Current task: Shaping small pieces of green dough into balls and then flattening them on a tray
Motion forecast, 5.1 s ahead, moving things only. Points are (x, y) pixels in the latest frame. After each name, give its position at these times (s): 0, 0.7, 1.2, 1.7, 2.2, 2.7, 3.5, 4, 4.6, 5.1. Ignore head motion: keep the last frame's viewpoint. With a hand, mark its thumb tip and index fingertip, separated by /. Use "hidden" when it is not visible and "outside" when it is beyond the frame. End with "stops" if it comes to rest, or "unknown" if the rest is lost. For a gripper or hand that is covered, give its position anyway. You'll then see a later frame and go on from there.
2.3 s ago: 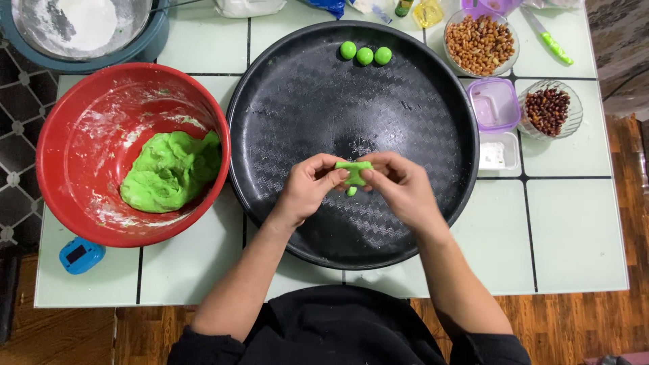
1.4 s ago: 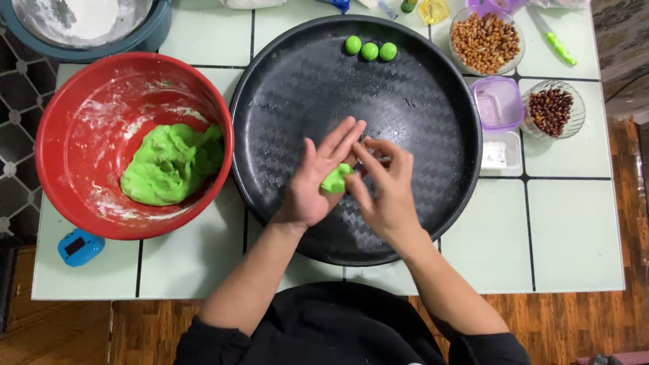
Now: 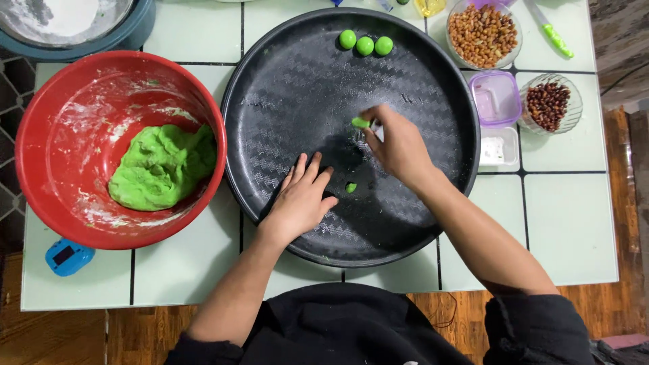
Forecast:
small piece of green dough: (361, 123) (351, 151) (355, 145) (352, 158) (355, 134) (343, 135) (361, 162) (359, 167) (367, 155) (370, 166)
left hand: (334, 202)/(329, 170) (335, 203)/(329, 170) (337, 200)/(330, 169) (337, 198)/(330, 168) (335, 197)/(330, 169) (332, 196)/(330, 169) (333, 193)/(329, 170) (357, 162)/(356, 157) (369, 169)/(365, 140) (366, 165)/(361, 163)
right hand: (362, 134)/(363, 118) (380, 178)/(351, 151) (381, 172)/(354, 144) (363, 156)/(362, 136) (347, 162)/(347, 156) (340, 155)/(338, 149) (361, 160)/(356, 149) (366, 166)/(362, 151) (379, 160)/(376, 144) (389, 166)/(379, 151)

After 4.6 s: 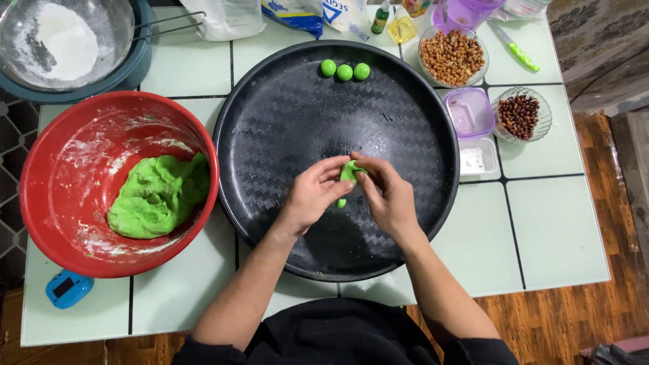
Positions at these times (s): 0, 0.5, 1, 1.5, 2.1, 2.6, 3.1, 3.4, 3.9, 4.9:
small piece of green dough: (350, 172) (352, 182) (357, 181) (360, 179) (340, 181) (345, 183) (357, 180) (351, 165) (337, 197) hidden
left hand: (353, 185)/(348, 158) (348, 181)/(344, 180) (353, 190)/(348, 175) (351, 199)/(349, 161) (346, 184)/(341, 178) (343, 187)/(342, 181) (344, 183)/(346, 180) (327, 167)/(341, 156) (338, 180)/(348, 137) (294, 157)/(332, 139)
right hand: (361, 176)/(357, 162) (370, 181)/(360, 168) (368, 183)/(363, 163) (376, 166)/(375, 153) (346, 195)/(347, 171) (345, 193)/(346, 171) (373, 172)/(369, 159) (364, 173)/(362, 153) (347, 177)/(351, 136) (263, 254)/(259, 167)

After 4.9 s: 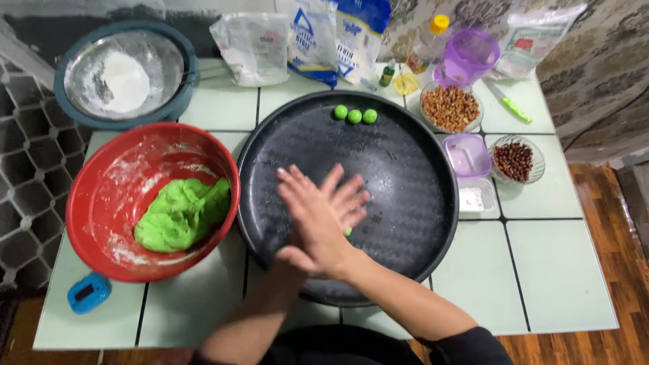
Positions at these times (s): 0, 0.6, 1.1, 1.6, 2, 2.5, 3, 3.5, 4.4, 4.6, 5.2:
left hand: (306, 183)/(341, 170) (301, 191)/(330, 178) (327, 178)/(374, 206) (299, 178)/(341, 168) (307, 187)/(346, 177) (284, 191)/(328, 175) (322, 185)/(354, 168) (292, 170)/(331, 153) (295, 185)/(328, 165) (324, 198)/(341, 184) (311, 187)/(353, 178)
right hand: (275, 261)/(278, 185) (285, 261)/(285, 202) (301, 253)/(313, 195) (287, 275)/(291, 218) (304, 275)/(301, 225) (317, 258)/(306, 224) (330, 221)/(322, 185) (300, 253)/(294, 219) (327, 225)/(316, 189) (318, 241)/(316, 200) (332, 212)/(331, 174)

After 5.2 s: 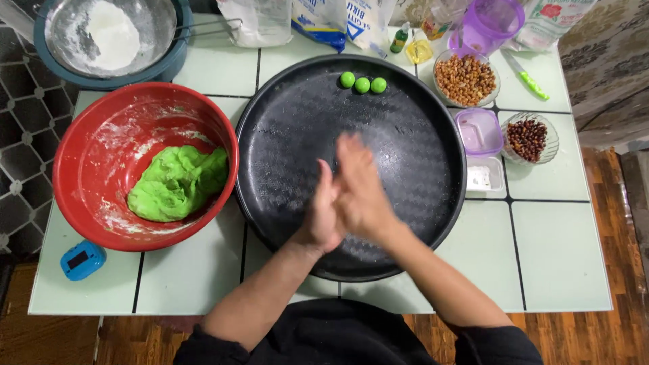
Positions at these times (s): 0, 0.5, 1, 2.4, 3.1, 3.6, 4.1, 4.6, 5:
small piece of green dough: hidden (351, 181) (353, 185) (363, 182) (363, 185) (379, 172) (357, 187) (351, 185) (351, 188)
left hand: (317, 161)/(361, 153) (328, 165)/(361, 150) (357, 184)/(352, 184) (346, 196)/(352, 189) (355, 210)/(361, 181) (344, 213)/(354, 182) (355, 186)/(353, 183) (352, 188)/(347, 182) (357, 186)/(353, 184)
right hand: (338, 188)/(339, 147) (348, 195)/(355, 173) (347, 199)/(356, 176) (382, 170)/(383, 146) (372, 187)/(364, 169) (378, 178)/(382, 163) (360, 195)/(357, 175) (358, 190)/(354, 173) (358, 192)/(356, 165)

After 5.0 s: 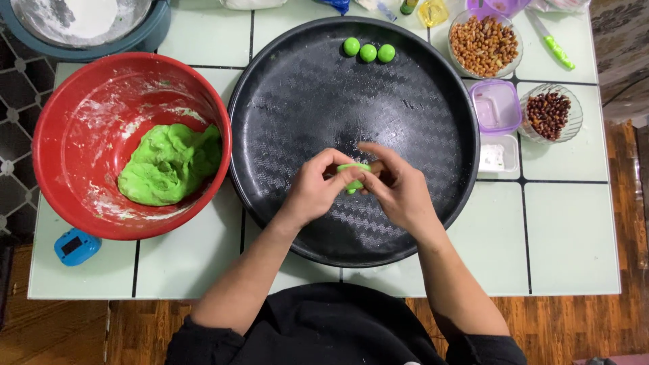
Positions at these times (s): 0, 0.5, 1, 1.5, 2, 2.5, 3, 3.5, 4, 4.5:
small piece of green dough: (354, 171) (359, 167) (357, 169) (367, 155) (347, 148) (323, 137) (354, 163) (356, 179) (350, 168) (360, 159)
left hand: (360, 170)/(355, 166) (360, 176)/(358, 164) (338, 172)/(344, 159) (346, 171)/(350, 141) (342, 152)/(352, 145) (304, 133)/(331, 130) (319, 144)/(365, 144) (354, 154)/(382, 150) (350, 142)/(377, 146) (340, 123)/(385, 129)
right hand: (360, 176)/(359, 146) (371, 166)/(368, 154) (377, 169)/(374, 152) (371, 167)/(362, 149) (380, 146)/(378, 120) (337, 186)/(337, 161) (360, 172)/(358, 156) (369, 170)/(368, 126) (415, 134)/(418, 109) (476, 112)/(475, 109)

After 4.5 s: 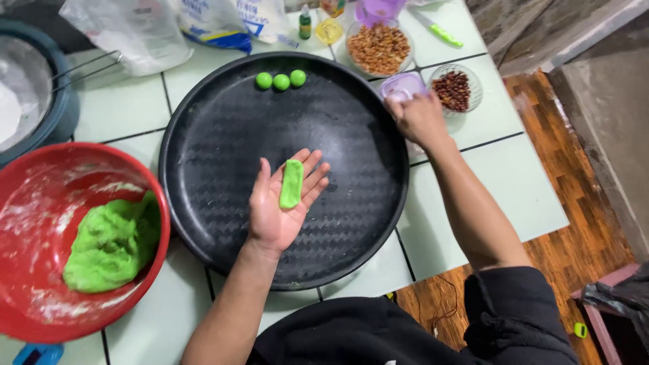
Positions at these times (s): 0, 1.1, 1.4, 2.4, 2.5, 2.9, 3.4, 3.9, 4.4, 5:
small piece of green dough: (292, 184) (274, 187) (266, 187) (274, 199) (270, 186) (262, 191) (272, 193) (283, 206) (294, 201) (279, 220)
left hand: (261, 158)/(307, 150) (229, 169)/(283, 148) (221, 171)/(276, 148) (234, 179)/(289, 161) (221, 176)/(283, 152) (210, 177)/(273, 148) (219, 178)/(279, 150) (235, 178)/(290, 157) (246, 173)/(288, 157) (227, 181)/(281, 144)
right hand: (394, 107)/(394, 104) (282, 234)/(268, 205) (286, 234)/(269, 202) (280, 233)/(263, 181) (277, 256)/(257, 214) (284, 269)/(262, 233) (291, 208)/(277, 185) (294, 192)/(289, 180) (302, 192)/(297, 180) (281, 221)/(272, 194)

